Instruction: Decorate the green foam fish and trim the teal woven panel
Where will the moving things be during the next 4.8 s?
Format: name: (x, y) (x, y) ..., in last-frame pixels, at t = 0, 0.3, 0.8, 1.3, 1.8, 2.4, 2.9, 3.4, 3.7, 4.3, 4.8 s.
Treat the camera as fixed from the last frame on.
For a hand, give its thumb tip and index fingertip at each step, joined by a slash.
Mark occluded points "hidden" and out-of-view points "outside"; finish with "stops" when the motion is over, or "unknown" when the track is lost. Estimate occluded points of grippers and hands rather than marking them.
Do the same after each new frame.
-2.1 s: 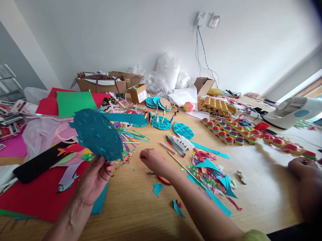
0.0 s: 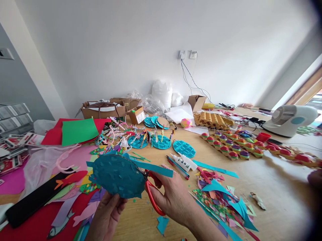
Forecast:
teal woven panel: (118, 175) (118, 176) (119, 176) (119, 178) (121, 179) (121, 180) (122, 181) (125, 181) (126, 182) (111, 172) (108, 170)
red-handled scissors: (150, 185) (151, 186) (152, 186) (152, 186) (154, 188) (156, 187) (162, 189) (164, 191) (166, 195) (173, 191) (164, 186)
teal foam strip offcut: (157, 170) (158, 171) (158, 173) (158, 174) (162, 177) (162, 177) (154, 169) (153, 176) (152, 181) (151, 190) (151, 190)
left hand: (124, 194)/(118, 190) (124, 195)/(118, 191) (123, 195)/(118, 190) (123, 195)/(118, 188) (123, 195)/(120, 188) (122, 196)/(119, 190) (124, 197)/(120, 190) (125, 197)/(121, 190) (126, 197)/(122, 190) (116, 193)/(112, 188) (114, 192)/(110, 188)
right hand: (149, 183)/(146, 179) (149, 183)/(146, 180) (150, 185)/(148, 185) (150, 187)/(151, 189) (151, 186)/(153, 188) (153, 188)/(154, 192) (155, 191)/(158, 194) (158, 191)/(161, 198) (157, 195)/(160, 199) (171, 190)/(174, 188) (164, 184)/(164, 184)

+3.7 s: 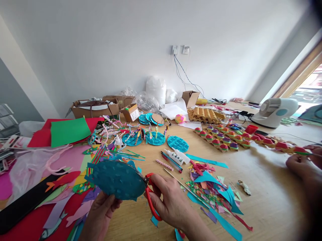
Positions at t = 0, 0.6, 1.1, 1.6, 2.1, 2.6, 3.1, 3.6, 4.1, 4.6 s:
teal woven panel: (118, 179) (102, 171) (99, 169) (103, 171) (102, 170) (107, 170) (110, 170) (111, 169) (114, 172) (118, 171)
red-handled scissors: (149, 189) (163, 184) (155, 180) (158, 178) (158, 178) (158, 178) (156, 179) (154, 175) (161, 169) (150, 169)
teal foam strip offcut: (146, 176) (145, 186) (145, 186) (139, 181) (154, 213) (162, 218) stops
left hand: (118, 194)/(115, 187) (107, 191)/(105, 186) (105, 190)/(102, 186) (106, 191)/(104, 187) (104, 191)/(103, 187) (107, 190)/(105, 185) (108, 189)/(106, 184) (109, 189)/(107, 184) (110, 189)/(109, 183) (112, 187)/(110, 182)
right hand: (148, 190)/(151, 193) (164, 183)/(167, 182) (158, 178)/(158, 178) (144, 183)/(144, 181) (150, 187)/(146, 190) (167, 184)/(163, 184) (166, 179)/(164, 181) (164, 181)/(162, 183) (157, 177)/(163, 172) (145, 172)/(148, 169)

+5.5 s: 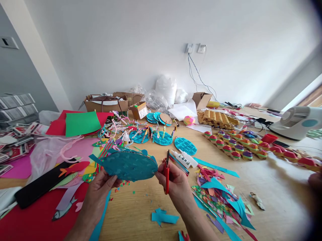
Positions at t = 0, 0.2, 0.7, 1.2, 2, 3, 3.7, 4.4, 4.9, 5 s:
teal woven panel: (129, 166) (128, 168) (130, 167) (128, 166) (129, 170) (129, 171) (130, 173) stops
left hand: (118, 175)/(118, 173) (117, 177)/(116, 173) (113, 177)/(112, 173) (111, 177)/(110, 173) (112, 178)/(110, 175) (113, 179)/(112, 175) (114, 179)/(112, 177) (112, 180)/(111, 180) stops
right hand: (154, 174)/(157, 174) (155, 173)/(158, 175) (153, 175)/(157, 177) (165, 172)/(165, 166) (163, 171)/(163, 166) (160, 171)/(161, 166) (160, 174)/(164, 173) (160, 176)/(164, 174) stops

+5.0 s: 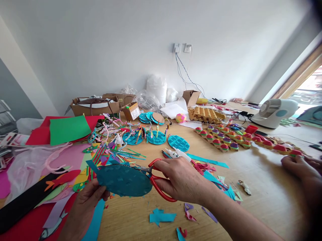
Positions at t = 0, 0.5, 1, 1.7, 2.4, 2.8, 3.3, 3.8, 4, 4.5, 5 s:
teal woven panel: (124, 179) (125, 180) (125, 182) (127, 179) (128, 175) (122, 171) (124, 174) (126, 176) stops
red-handled scissors: (155, 176) (155, 177) (155, 179) (163, 181) (164, 174) (162, 175) (157, 176) (156, 176) (156, 176) (157, 177) (157, 178)
left hand: (105, 187)/(104, 186) (107, 188)/(105, 187) (108, 188)/(106, 188) (109, 189)/(107, 189) (107, 180)/(106, 178) (100, 179)/(98, 174) (101, 178)/(100, 174) (103, 180)/(103, 175) (103, 181)/(104, 175) (105, 180)/(106, 178) unknown
right hand: (154, 178)/(158, 175) (153, 179)/(158, 177) (154, 182)/(159, 182) (161, 183)/(163, 183) (164, 176)/(161, 168) (162, 179)/(162, 171) (156, 179)/(156, 172) (154, 178)/(154, 170) (155, 178)/(154, 171) (154, 180)/(155, 175) (154, 182)/(157, 179)

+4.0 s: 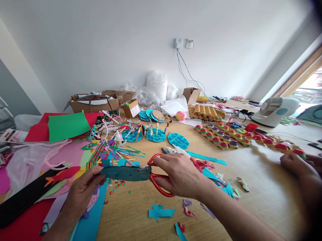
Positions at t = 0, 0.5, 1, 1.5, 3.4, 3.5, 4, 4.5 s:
red-handled scissors: (155, 173) (156, 174) (157, 175) (157, 176) (158, 177) (158, 177) (158, 178) (161, 180)
right hand: (154, 175)/(154, 168) (153, 177)/(155, 172) (154, 179)/(156, 175) (156, 178)/(156, 174) (155, 179)/(160, 177) (155, 179)/(159, 177) (157, 180)/(158, 176) (160, 182)/(164, 182)

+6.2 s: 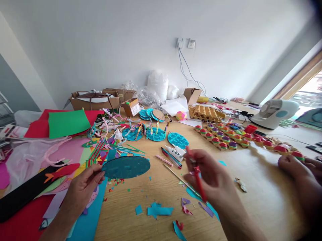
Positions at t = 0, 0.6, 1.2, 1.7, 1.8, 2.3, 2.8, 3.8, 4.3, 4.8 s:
teal woven panel: (126, 167) (126, 167) (127, 169) (136, 161) (138, 158) (143, 154) (142, 155) (138, 157) (140, 156) (144, 154)
red-handled scissors: (196, 174) (166, 176) (159, 182) (175, 169) (177, 166) (179, 163) (178, 163) (170, 187) (177, 177) (180, 173)
left hand: (106, 173)/(103, 171) (98, 177)/(102, 171) (100, 176)/(105, 169) (94, 168)/(93, 162) (91, 169)/(91, 166) (115, 169)/(114, 163) (115, 160)/(113, 157) (128, 154)/(127, 154) (127, 155)/(129, 156) (126, 157)/(124, 157)
right hand: (181, 171)/(181, 160) (159, 172)/(156, 174) (156, 175)/(153, 181) (160, 167)/(162, 170) (162, 165)/(165, 167) (165, 164)/(166, 164) (164, 165)/(166, 165) (161, 179)/(159, 182) (162, 172)/(163, 176) (165, 167)/(166, 169)

